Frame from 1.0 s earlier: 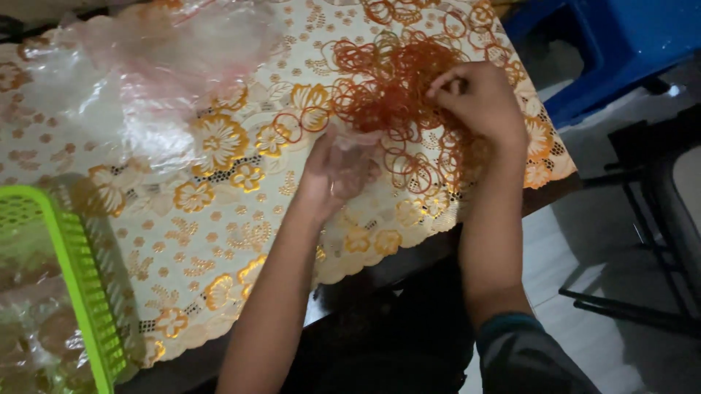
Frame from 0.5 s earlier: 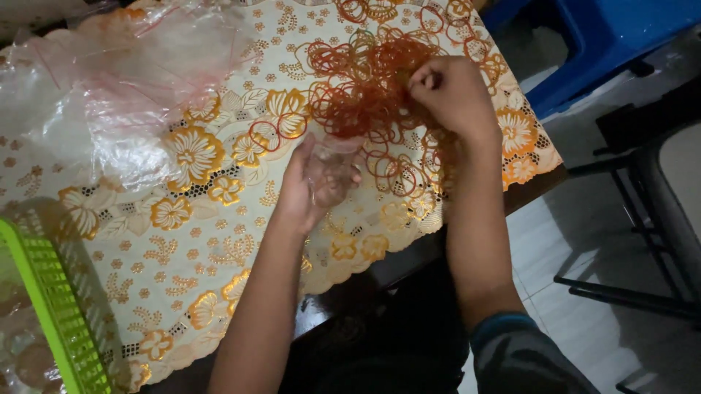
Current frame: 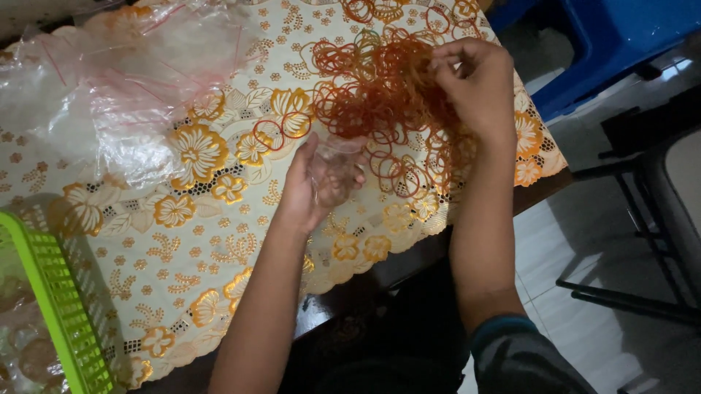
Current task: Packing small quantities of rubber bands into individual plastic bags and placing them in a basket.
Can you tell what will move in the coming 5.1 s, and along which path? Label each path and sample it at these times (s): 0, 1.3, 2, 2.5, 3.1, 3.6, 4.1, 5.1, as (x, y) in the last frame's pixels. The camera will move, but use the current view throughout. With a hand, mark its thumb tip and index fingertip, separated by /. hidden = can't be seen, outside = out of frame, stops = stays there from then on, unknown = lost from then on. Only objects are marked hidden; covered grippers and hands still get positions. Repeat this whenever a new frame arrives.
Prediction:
small clear zip bag: (335, 171) (275, 162) (301, 176) (326, 186) (332, 185) (330, 187) (325, 186) (344, 178)
small bunch of brownish rubber bands: (440, 70) (331, 138) (367, 145) (337, 156) (335, 180) hidden hidden (347, 192)
left hand: (313, 134)/(360, 147) (227, 133)/(294, 114) (279, 136)/(338, 142) (326, 145)/(347, 175) (335, 151)/(347, 177) (327, 152)/(344, 187) (325, 148)/(340, 176) (316, 139)/(372, 152)
right hand: (436, 61)/(431, 54) (333, 146)/(317, 127) (360, 138)/(357, 133) (339, 162)/(329, 164) (333, 193)/(343, 201) (335, 187)/(340, 191) (329, 186)/(330, 181) (432, 89)/(452, 99)

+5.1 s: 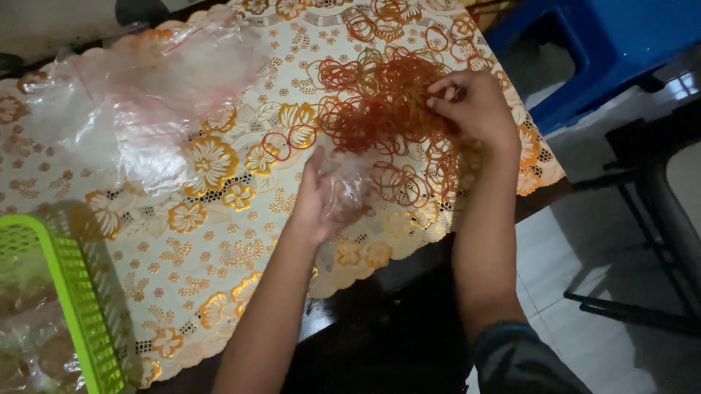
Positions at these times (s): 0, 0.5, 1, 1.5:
pinch of tan rubber bands: (428, 104) (432, 76) (427, 92) (418, 99)
right hand: (430, 101)/(449, 111) (426, 70)/(425, 63) (427, 93)/(419, 91) (417, 96)/(412, 101)

